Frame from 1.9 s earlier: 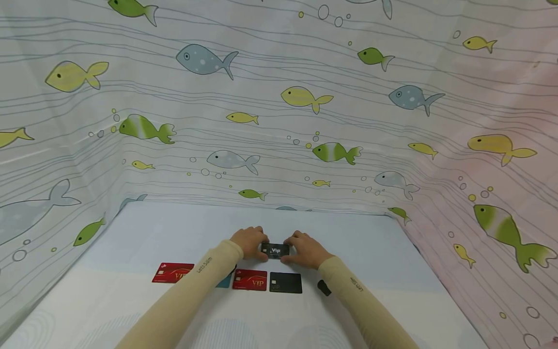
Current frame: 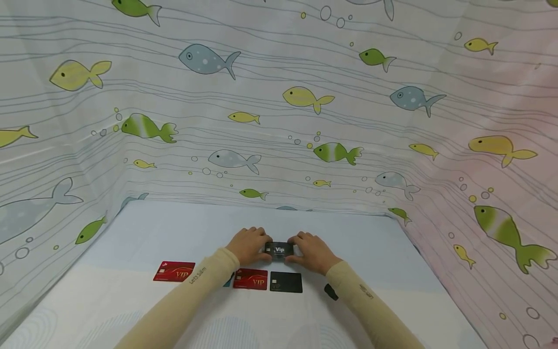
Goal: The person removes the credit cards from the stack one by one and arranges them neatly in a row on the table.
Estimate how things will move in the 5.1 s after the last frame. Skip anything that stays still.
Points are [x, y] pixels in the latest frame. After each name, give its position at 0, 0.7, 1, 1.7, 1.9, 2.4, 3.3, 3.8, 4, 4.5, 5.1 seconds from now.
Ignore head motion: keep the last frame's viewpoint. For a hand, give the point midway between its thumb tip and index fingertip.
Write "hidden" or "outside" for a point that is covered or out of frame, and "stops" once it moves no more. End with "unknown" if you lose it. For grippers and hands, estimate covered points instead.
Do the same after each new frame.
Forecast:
black card with white Vip lettering: [279, 249] [295, 259] [304, 264] [318, 276] [319, 279] stops
left hand: [265, 252] [283, 262] [290, 268] [304, 279] [305, 281] [305, 284] [305, 283] [287, 259] [274, 253] [261, 251] [262, 251]
right hand: [282, 254] [299, 264] [308, 269] [323, 281] [324, 282] [324, 284] [323, 285] [318, 271] [312, 267] [289, 258] [280, 254]

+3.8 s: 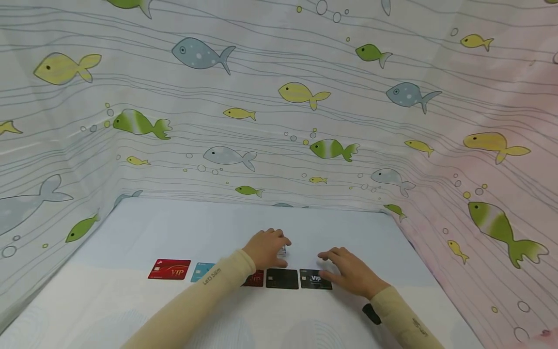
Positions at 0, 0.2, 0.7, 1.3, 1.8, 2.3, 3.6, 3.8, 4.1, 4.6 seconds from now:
pale lilac-white card: [279, 250] [279, 250] [279, 250] [273, 247] [273, 249] [272, 248] [272, 247] [274, 248] [282, 255] [304, 263]
left hand: [283, 257] [270, 250] [257, 249] [258, 248] [258, 250] [258, 249] [259, 248] [261, 250] [269, 257] [291, 267]
right hand: [314, 268] [309, 264] [285, 256] [276, 251] [276, 252] [276, 251] [273, 251] [274, 252] [284, 259] [307, 268]

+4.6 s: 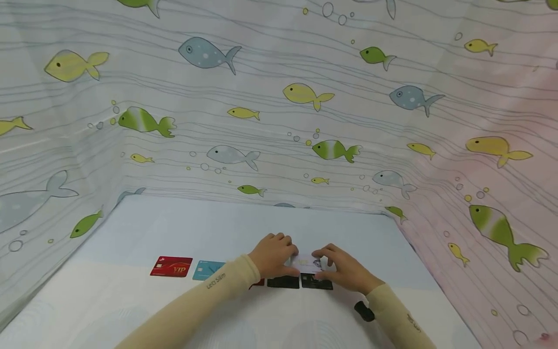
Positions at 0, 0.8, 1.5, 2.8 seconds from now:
pale lilac-white card: [306, 263] [343, 273] [349, 278] [349, 275]
left hand: [293, 266] [328, 276] [334, 280] [336, 276]
right hand: [309, 268] [345, 277] [350, 280] [340, 267]

